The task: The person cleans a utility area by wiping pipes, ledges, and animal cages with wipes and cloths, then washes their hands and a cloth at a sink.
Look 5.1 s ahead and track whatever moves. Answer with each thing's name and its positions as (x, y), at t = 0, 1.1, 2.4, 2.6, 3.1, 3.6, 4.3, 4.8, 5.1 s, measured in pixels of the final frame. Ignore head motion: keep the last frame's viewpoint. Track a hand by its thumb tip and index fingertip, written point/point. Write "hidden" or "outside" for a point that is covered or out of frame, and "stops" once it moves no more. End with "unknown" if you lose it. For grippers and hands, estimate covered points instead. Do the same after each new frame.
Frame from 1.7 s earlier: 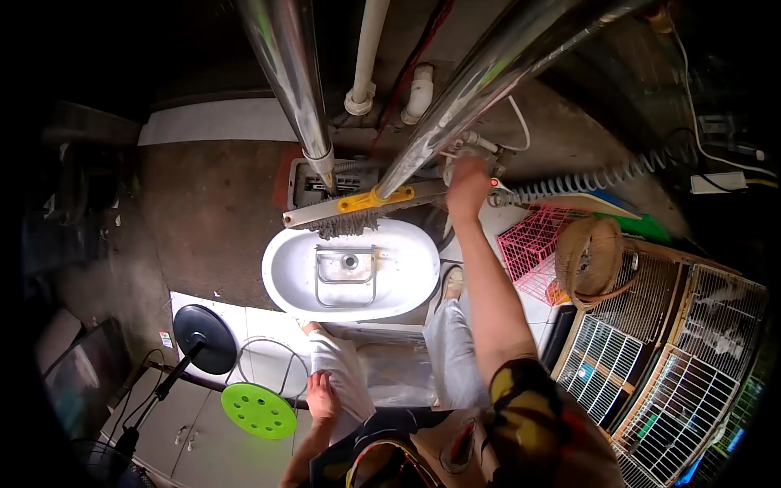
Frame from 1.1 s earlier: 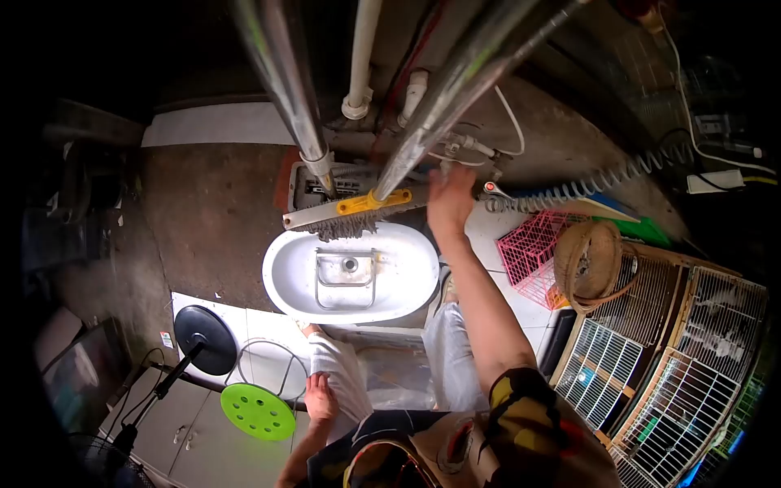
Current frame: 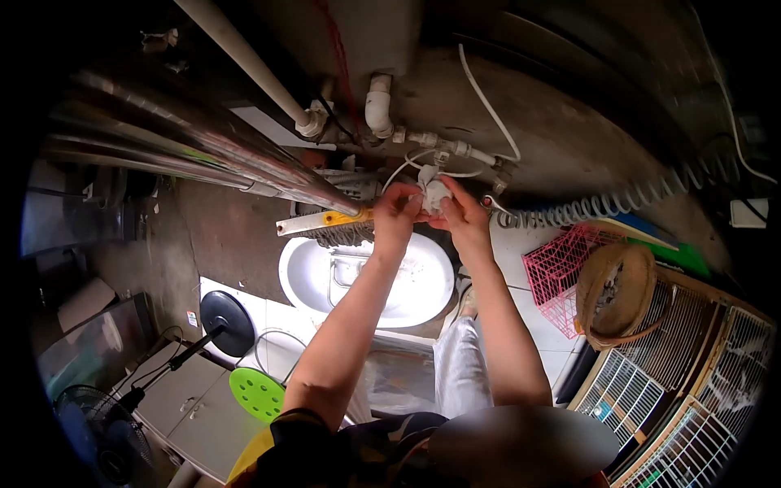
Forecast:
crumpled white wipe: (432, 194) (409, 195) (401, 164) (406, 142) hidden hidden (405, 133) (410, 132) (405, 159)
left hand: (420, 196)/(420, 192) (405, 198)/(402, 193) (402, 168)/(398, 165) (406, 156)/(409, 147) (402, 199)/(407, 183) (393, 210)/(396, 192) (390, 215)/(394, 199) (395, 216)/(400, 198) (396, 188)/(403, 173)
right hand: (444, 199)/(443, 179) (443, 202)/(442, 182) (452, 199)/(453, 175) (442, 173)/(437, 145) (409, 134)/(405, 119) (413, 135)/(406, 124) (424, 146)/(426, 141) (416, 141)/(415, 131) (411, 174)/(410, 161)

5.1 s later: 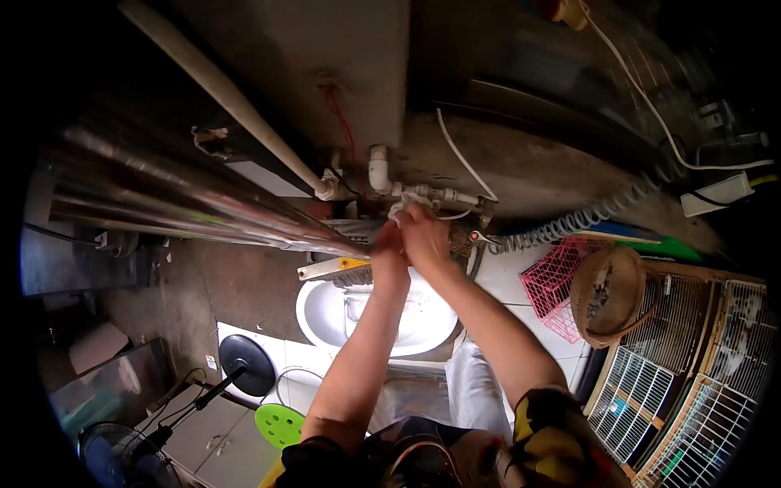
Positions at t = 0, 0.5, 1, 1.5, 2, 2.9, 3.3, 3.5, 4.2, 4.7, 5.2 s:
crumpled white wipe: (403, 210) (446, 182) (467, 194) (479, 203) (486, 219) (475, 244) (502, 225) (477, 227) (494, 212) (491, 213) (504, 211)
left hand: (399, 234)/(402, 221) (437, 198)/(449, 182) (450, 216)/(467, 204) (476, 207)/(482, 200) (484, 225)/(482, 219) (468, 249)/(471, 244) (474, 276)/(477, 262) (466, 283)/(469, 270) (474, 258)/(475, 248) stops
right hand: (410, 222)/(407, 211) (478, 273)/(475, 257) (496, 291)/(493, 279) (496, 253)/(495, 236) (481, 250)/(475, 237) (507, 254)/(506, 236) (504, 242)/(507, 223) (485, 243)/(479, 224) (496, 209)/(491, 210) (493, 207)/(489, 208) (515, 205)/(511, 202)

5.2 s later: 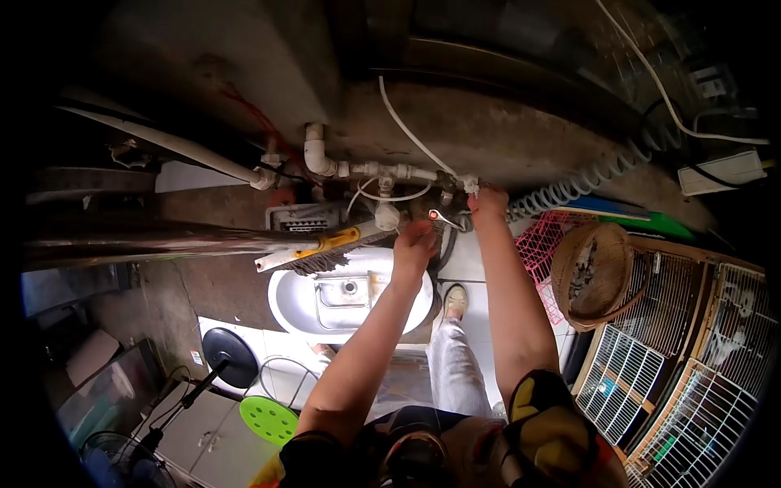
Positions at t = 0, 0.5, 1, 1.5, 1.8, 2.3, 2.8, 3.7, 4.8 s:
crumpled white wipe: (470, 185) (446, 187) (452, 192) (442, 204) (510, 238) (648, 299) (479, 487) hidden (267, 435)
left hand: (432, 236)/(430, 224) (424, 258)/(426, 245) (401, 276)/(403, 263) (377, 316)/(381, 306) (385, 325)/(392, 313) (388, 390)/(397, 375) outside unknown
right hand: (482, 179)/(477, 175) (456, 183)/(450, 185) (460, 197)/(456, 199) (445, 202)/(444, 201) (517, 239)/(519, 231) (655, 309)/(662, 282) (523, 485)/(522, 467) unknown

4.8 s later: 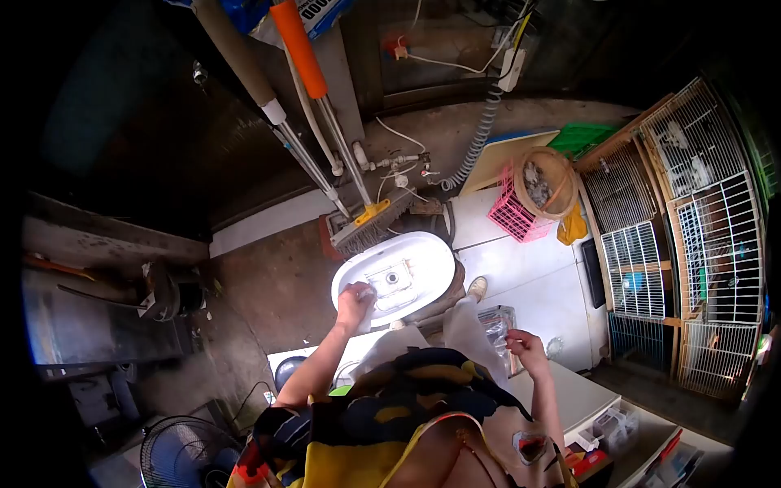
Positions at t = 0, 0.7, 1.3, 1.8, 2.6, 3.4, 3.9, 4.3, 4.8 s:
crumpled white wipe: (365, 307) (404, 178) (414, 179) (402, 163) (397, 159) (404, 160) (398, 164) (388, 167) (376, 172)
left hand: (371, 299)/(368, 289) (403, 185)/(403, 173) (413, 188)/(416, 185) (399, 170)/(405, 166) (394, 160)/(397, 154) (400, 163)/(403, 160) (395, 168)/(396, 166) (378, 169)/(377, 168) (370, 169)/(368, 172)
right hand: (509, 342)/(508, 335) (521, 304)/(520, 297) (521, 301)/(519, 297) (526, 297)/(525, 291) (525, 303)/(524, 299) (531, 307)/(530, 304) (530, 314)/(529, 310) (528, 310)/(527, 306) (524, 307)/(523, 303)

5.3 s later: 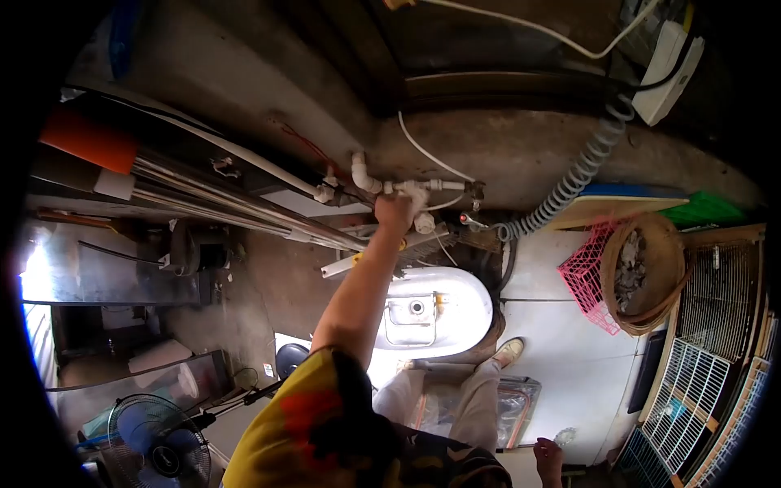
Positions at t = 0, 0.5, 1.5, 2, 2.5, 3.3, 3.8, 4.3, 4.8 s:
crumpled white wipe: (412, 198) (359, 161) (360, 256) hidden hidden (364, 223) (281, 262) (288, 268) (176, 175)
red string: (311, 146) (311, 146) (311, 146) (311, 146) (308, 156) (301, 177) (266, 173) (272, 175) (294, 181)
left hand: (397, 203)/(392, 200) (356, 174)/(355, 166) (353, 269)/(361, 256) (335, 191)/(332, 178) (340, 179)/(336, 175) (360, 253)/(362, 243) (292, 293)/(285, 282) (288, 284)/(280, 274) (173, 188)/(171, 168)
right hand: (535, 447)/(539, 441) (533, 440)/(536, 433) (524, 442)/(527, 434) (523, 436)/(526, 429) (549, 435)/(551, 429) (523, 387)/(521, 379) (281, 177)/(273, 183) (270, 198)/(265, 201) (230, 124)/(225, 130)

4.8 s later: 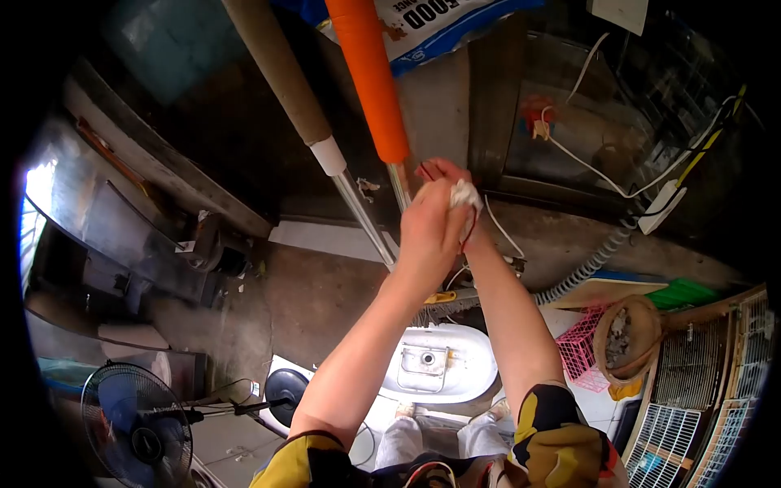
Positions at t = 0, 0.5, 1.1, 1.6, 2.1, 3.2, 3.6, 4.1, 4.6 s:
crumpled white wipe: (465, 196) (409, 319) (351, 342) (424, 394) (442, 402) (534, 392) (642, 408) (670, 402) (667, 380)
red string: (467, 227) (442, 324) (638, 350) (737, 337) (760, 335) (617, 358) (617, 358) (617, 358) hidden
left hand: (454, 201)/(459, 189) (408, 312)/(417, 314) (339, 330)/(349, 328) (420, 386)/(429, 371) (440, 394)/(448, 384) (533, 387)/(532, 376) (634, 412)/(638, 404) (644, 345)/(649, 341) (629, 323)/(633, 319)
right hand: (433, 168)/(426, 170) (460, 326)/(461, 329) (665, 377)/(666, 371) unknown

